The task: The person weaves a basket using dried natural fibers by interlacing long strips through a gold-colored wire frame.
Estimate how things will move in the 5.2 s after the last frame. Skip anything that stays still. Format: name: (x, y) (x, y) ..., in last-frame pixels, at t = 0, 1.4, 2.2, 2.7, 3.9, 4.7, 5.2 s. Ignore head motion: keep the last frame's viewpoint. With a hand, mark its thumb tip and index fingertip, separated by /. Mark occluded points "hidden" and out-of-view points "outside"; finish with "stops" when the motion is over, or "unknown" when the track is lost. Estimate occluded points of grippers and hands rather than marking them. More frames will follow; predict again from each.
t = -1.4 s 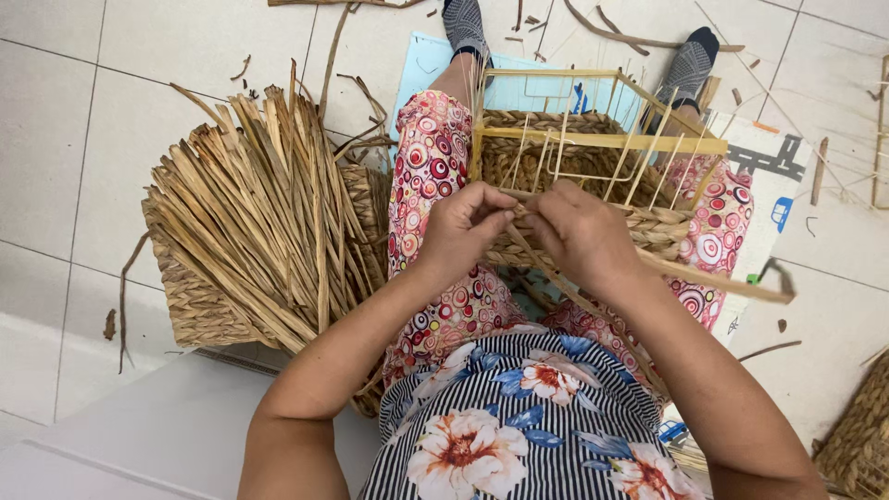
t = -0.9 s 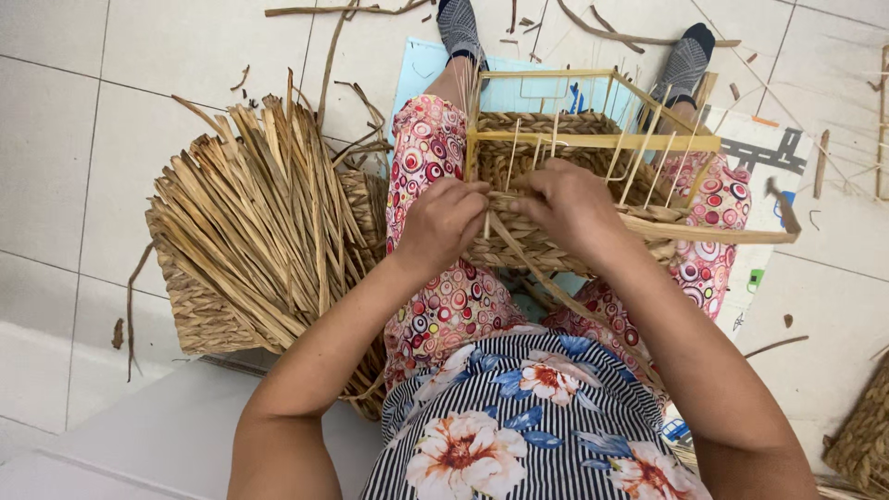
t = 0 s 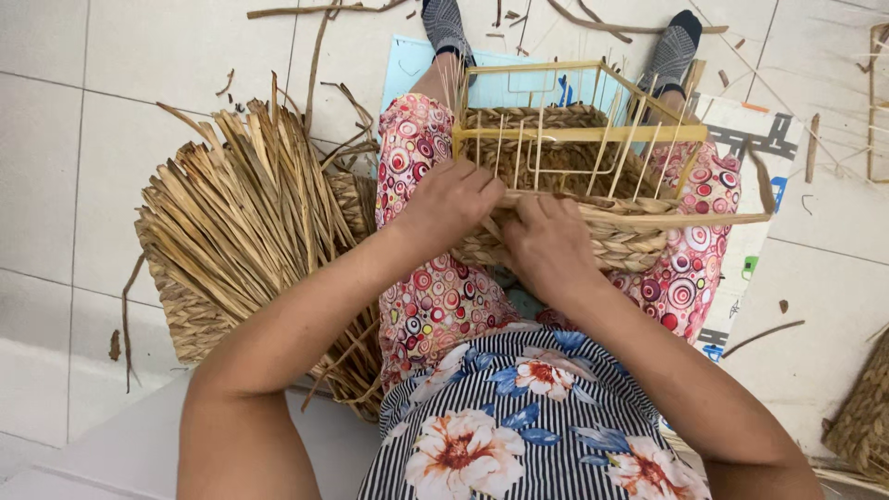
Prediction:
dried fiber weaving strip: (653, 221) (572, 294) (656, 220) (622, 204) (637, 244) (723, 214) (656, 235)
left hand: (484, 192)/(494, 181) (502, 197)/(493, 190) (510, 201)/(508, 194) (503, 212)/(499, 209) (497, 232)/(510, 218) (525, 210)/(517, 205) (526, 206)/(528, 199)
right hand: (501, 244)/(512, 231) (557, 220)/(569, 224) (530, 232)/(532, 223) (520, 204)/(512, 182) (558, 275)/(563, 255) (551, 215)/(556, 210) (545, 232)/(545, 237)

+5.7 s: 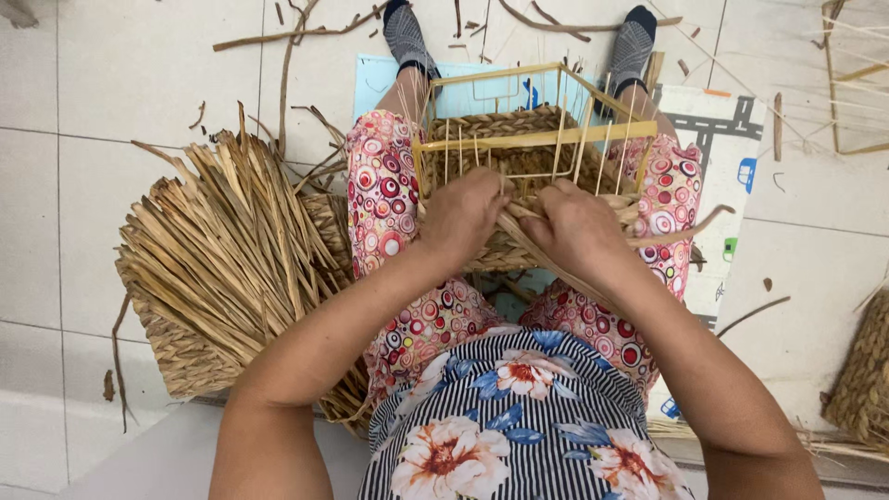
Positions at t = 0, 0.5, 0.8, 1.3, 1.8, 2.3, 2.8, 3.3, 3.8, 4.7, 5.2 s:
woven basket with gold wire frame: (529, 169) (524, 175) (527, 175) (531, 174) (532, 190) (528, 181) (530, 175) (531, 175) (533, 159) (524, 176) (543, 159)
dried fiber weaving strip: (576, 282) (676, 209) (620, 101) (642, 127) (659, 306) (604, 272) (634, 281) (587, 301) (501, 97) (599, 84) (573, 229)
left hand: (508, 197)/(505, 195) (513, 202)/(511, 192) (517, 201)/(512, 196) (513, 202)/(518, 192) (497, 147)/(501, 130) (507, 213)/(506, 219) (501, 191)/(502, 190) (495, 170)/(507, 176) (470, 52)/(470, 50) (550, 190)/(550, 191) (471, 115)/(474, 105)
right hand: (529, 224)/(545, 219) (536, 200)/(537, 193) (523, 209)/(533, 203) (518, 237)/(522, 233) (513, 219)/(521, 218) (522, 227)/(532, 214) (525, 221)/(529, 202) (523, 215)/(527, 196) (540, 221)/(547, 197) (584, 210)/(584, 170) (555, 204)/(559, 187)

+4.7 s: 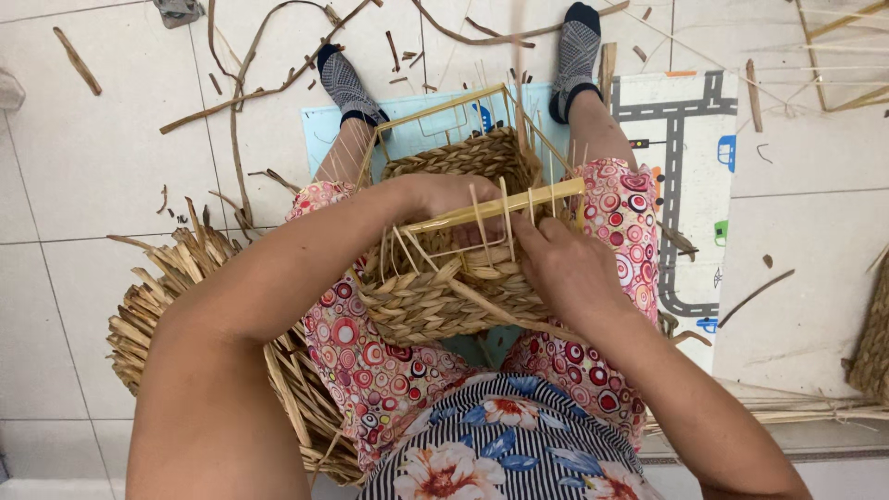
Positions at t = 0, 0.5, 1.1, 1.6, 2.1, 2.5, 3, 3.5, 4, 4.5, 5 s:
woven basket with gold wire frame: (465, 225) (462, 232) (467, 219) (464, 225) (455, 225) (453, 226) (453, 234) (447, 221) (447, 223) (445, 218) (446, 227)
dried fiber weaving strip: (521, 118) (511, 294) (521, 292) (563, 298) (574, 385) (634, 249) (643, 188) (566, 168) (613, 175) (558, 312) (627, 208)
left hand: (497, 231)/(501, 228) (375, 204)/(374, 196) (446, 254)/(447, 239) (453, 252)/(462, 238) (452, 261)/(496, 244) (464, 238)/(465, 237) (471, 248)/(467, 239) (466, 244)/(461, 230) (470, 243)/(469, 235) (469, 235)/(459, 243) (496, 252)/(489, 232)
right hand: (530, 256)/(520, 217) (486, 272)/(488, 253) (586, 376)/(562, 332) (675, 353)/(683, 352) outside/(695, 495) (582, 304)/(586, 270) (500, 274)/(491, 261) (497, 273)/(479, 249) (507, 245)/(492, 263) (515, 256)/(522, 247) (527, 254)/(542, 247)

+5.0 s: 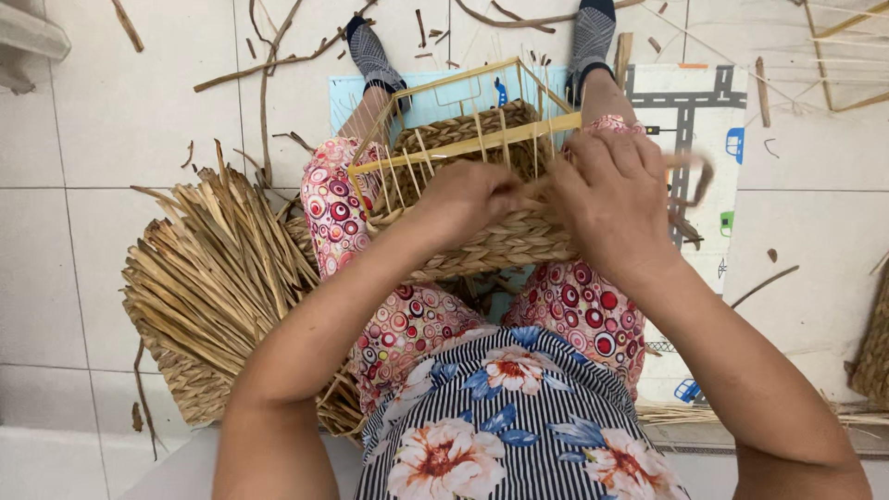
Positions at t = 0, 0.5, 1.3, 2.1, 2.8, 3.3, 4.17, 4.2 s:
woven basket with gold wire frame: (472, 176) (468, 176) (466, 172) (460, 171) (459, 174) stops
dried fiber weaving strip: (653, 164) (603, 149) (554, 186) (547, 203) (560, 190) (580, 184) (603, 128) (602, 116)
left hand: (518, 208)/(512, 190) (499, 192)/(492, 187) (516, 199)/(505, 199) (528, 204)/(526, 203) (523, 192)/(519, 194) (531, 186)/(541, 173) (530, 185)/(530, 179) (529, 183)/(528, 179)
right hand: (551, 204)/(566, 196) (515, 197)/(522, 214) (569, 186)/(560, 170) (555, 203)/(566, 178) (569, 196)/(562, 183) (602, 183)/(601, 172) (566, 174)/(551, 188) (574, 170)/(554, 191)

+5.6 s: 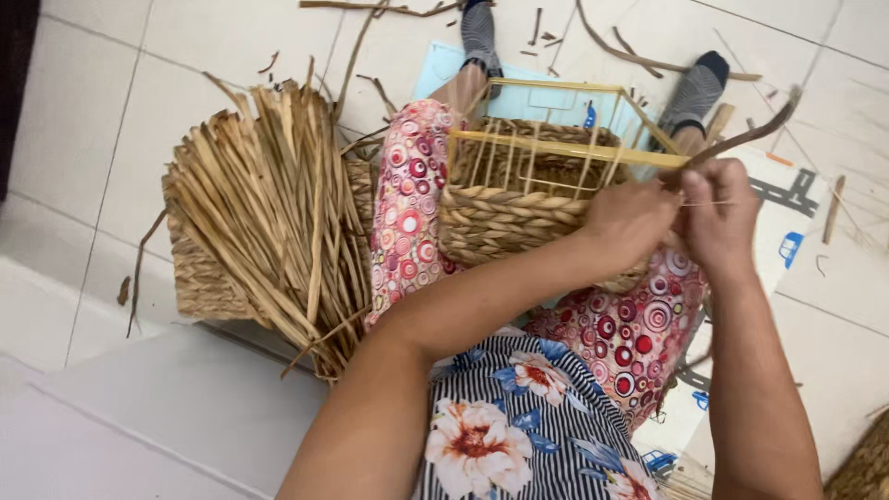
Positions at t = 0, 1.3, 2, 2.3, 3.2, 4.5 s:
woven basket with gold wire frame: (556, 183) (569, 180) (569, 180) (569, 180) (564, 181) (579, 175)
dried fiber weaving strip: (736, 139) (697, 254) (697, 254) hidden hidden hidden
long dried fiber strip: hidden (310, 55) (737, 217) (731, 254) (846, 294) (744, 280)
left hand: (671, 215)/(663, 208) (392, 141)/(379, 127) (550, 170)/(553, 155) (698, 235)/(696, 229) (647, 206)/(645, 199) (679, 220)/(672, 208)
right hand: (680, 176)/(686, 186) (808, 213)/(828, 199) (824, 310)/(837, 274) (724, 268)/(741, 225) (697, 210)/(693, 198) (711, 222)/(722, 218)

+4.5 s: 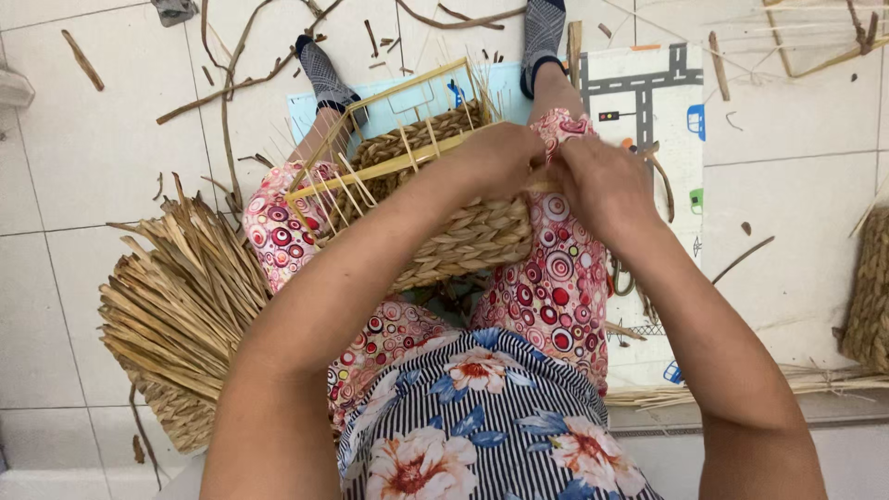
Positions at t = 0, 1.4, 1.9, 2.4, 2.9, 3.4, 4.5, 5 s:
woven basket with gold wire frame: (417, 187) (474, 200) (489, 180) (489, 193) (486, 191) (488, 196) (490, 193) (494, 188)
long dried fiber strip: (611, 208) (482, 330) (448, 296) (428, 312) (452, 314) (416, 271) (549, 204) (567, 260)
left hand: (535, 178)/(526, 169) (314, 266)/(320, 250) (339, 236)/(337, 235) (343, 236)/(339, 233) (350, 227)/(342, 233) (365, 255)/(362, 222) (379, 224)/(373, 218) (374, 224)/(360, 221)
right hand: (553, 172)/(561, 164) (652, 174)/(654, 169) (506, 233)/(500, 228) (379, 244)/(370, 253) (419, 240)/(438, 247) (425, 269)/(427, 268) (404, 237)/(399, 228) (441, 248)/(456, 253)

